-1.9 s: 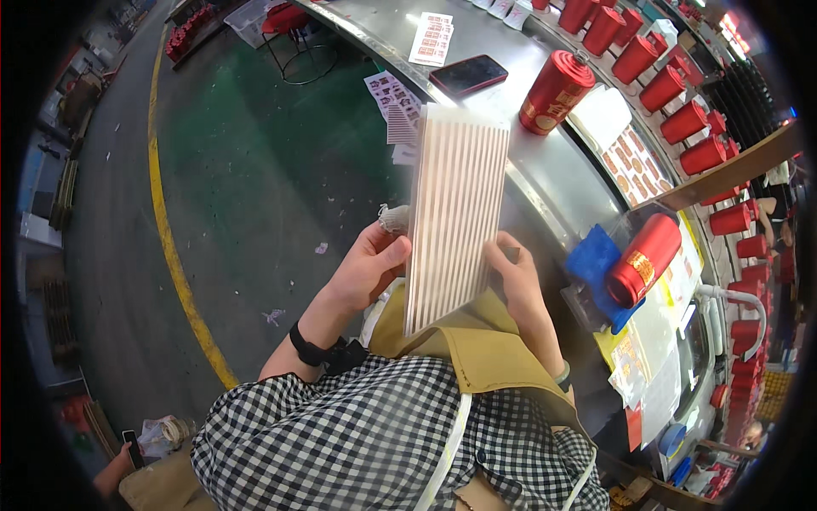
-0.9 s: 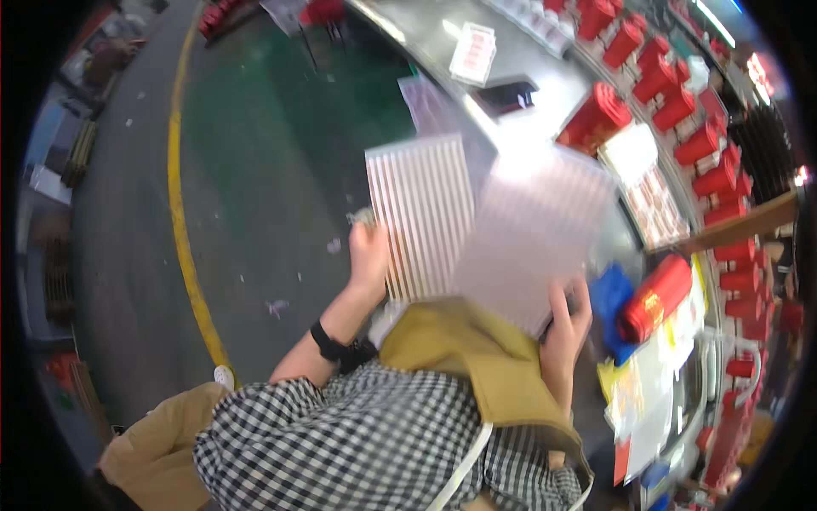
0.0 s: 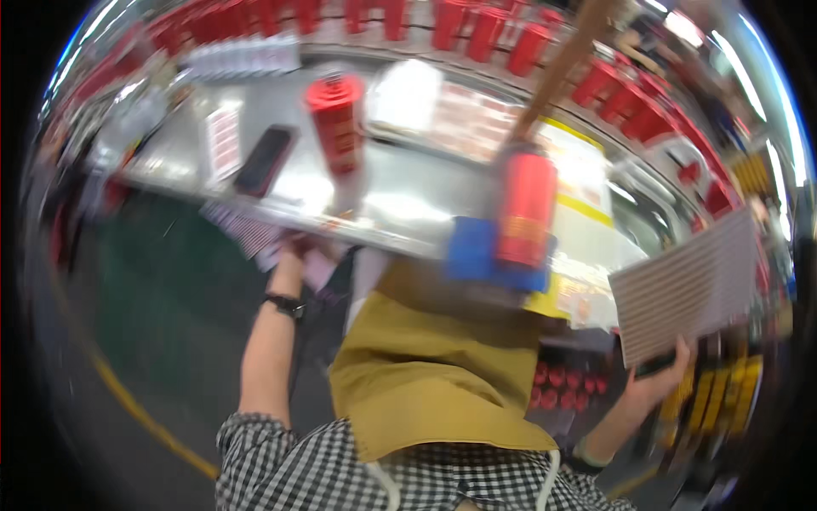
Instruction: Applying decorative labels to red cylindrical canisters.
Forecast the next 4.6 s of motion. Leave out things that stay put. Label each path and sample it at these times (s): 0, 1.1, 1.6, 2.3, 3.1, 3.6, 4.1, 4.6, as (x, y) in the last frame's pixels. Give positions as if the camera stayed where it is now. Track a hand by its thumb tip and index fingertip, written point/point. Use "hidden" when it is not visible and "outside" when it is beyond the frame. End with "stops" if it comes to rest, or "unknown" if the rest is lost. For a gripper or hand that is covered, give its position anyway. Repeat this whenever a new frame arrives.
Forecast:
gold-striped decal sheet: (686, 287) (678, 250) hidden hidden hidden hidden hidden hidden
small dark scraper: (655, 364) (625, 313) (606, 439) (601, 315) (295, 403) (313, 423) (407, 415) (406, 409)
left hand: (302, 225)/(310, 221) (460, 256)/(519, 278) (592, 211)/(632, 294) (312, 304)/(434, 322) unknown
right hand: (686, 341)/(685, 326) (623, 301)/(625, 288) (619, 421)/(619, 413) (586, 289)/(577, 279) (233, 377)/(217, 354) (266, 399)/(267, 399) (361, 393)/(354, 396) (365, 389)/(354, 389)

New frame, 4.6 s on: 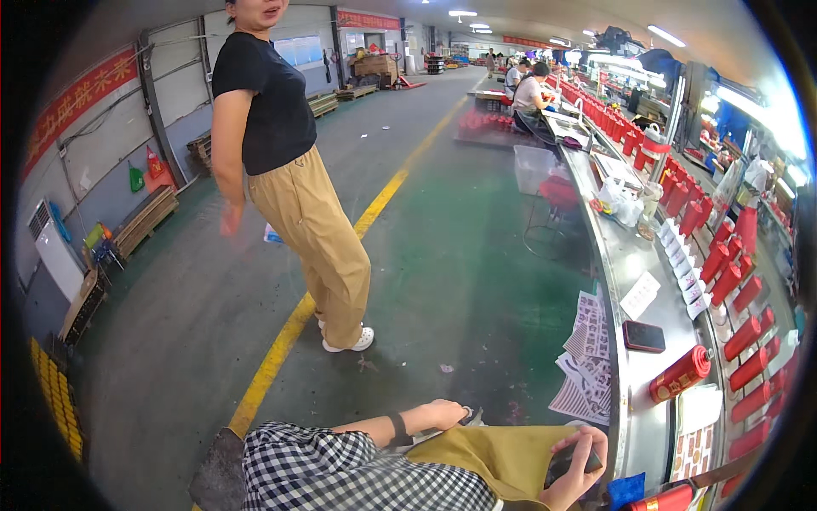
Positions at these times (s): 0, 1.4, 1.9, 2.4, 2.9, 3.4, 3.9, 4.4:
small dark scraper: (571, 462) (591, 480) outside outside outside outside outside outside
left hand: (460, 427)/(458, 418) (553, 218)/(561, 189) (572, 402)/(584, 385) (550, 454)/(545, 442) (548, 458)/(548, 446) (546, 465)/(547, 452) (582, 480)/(597, 474) outside/(655, 490)
right hand: (588, 433)/(582, 428) (609, 451)/(604, 446) (619, 489)/(618, 482) (618, 493)/(615, 488) (616, 492)/(612, 485) (618, 500)/(613, 495) outside outside

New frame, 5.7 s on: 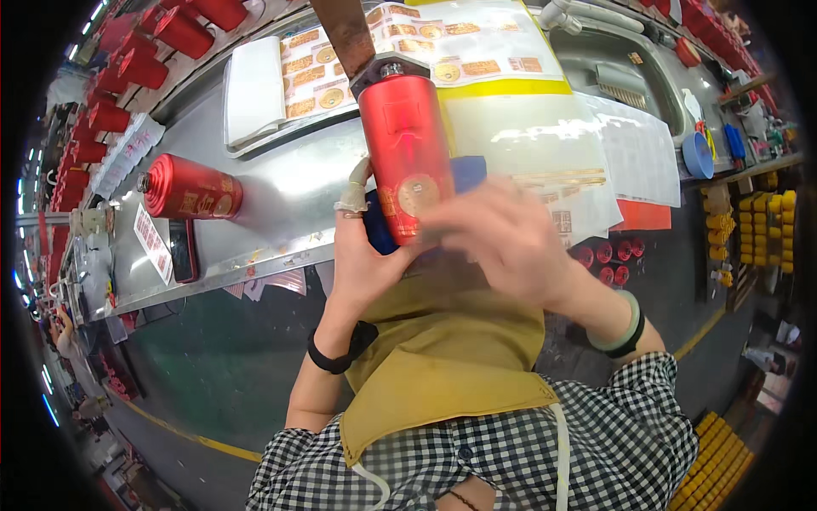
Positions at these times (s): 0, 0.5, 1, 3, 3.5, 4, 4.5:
left hand: (428, 237)/(374, 164) (427, 231)/(383, 169) (407, 231)/(394, 194) (405, 275)/(331, 241) (403, 276)/(335, 238) (410, 263)/(341, 219) (404, 267)/(343, 215)
right hand: (454, 240)/(439, 224) (467, 156)/(457, 138) (630, 170)/(642, 179) unknown

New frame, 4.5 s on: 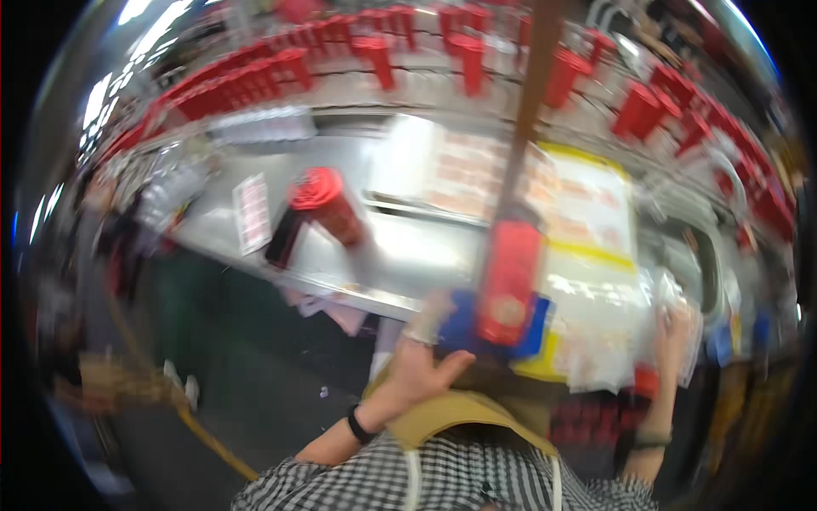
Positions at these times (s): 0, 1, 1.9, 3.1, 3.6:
translucent white backing paper: (674, 326) (680, 300) hidden hidden hidden
left hand: (466, 354)/(444, 299) (427, 328)/(408, 284) (450, 346)/(436, 307) (361, 374)/(356, 371) (382, 373)/(378, 372)
right hand: (663, 316)/(674, 305) (699, 308)/(701, 291) (613, 356)/(623, 347) (533, 305)/(531, 293) (553, 331)/(554, 324)

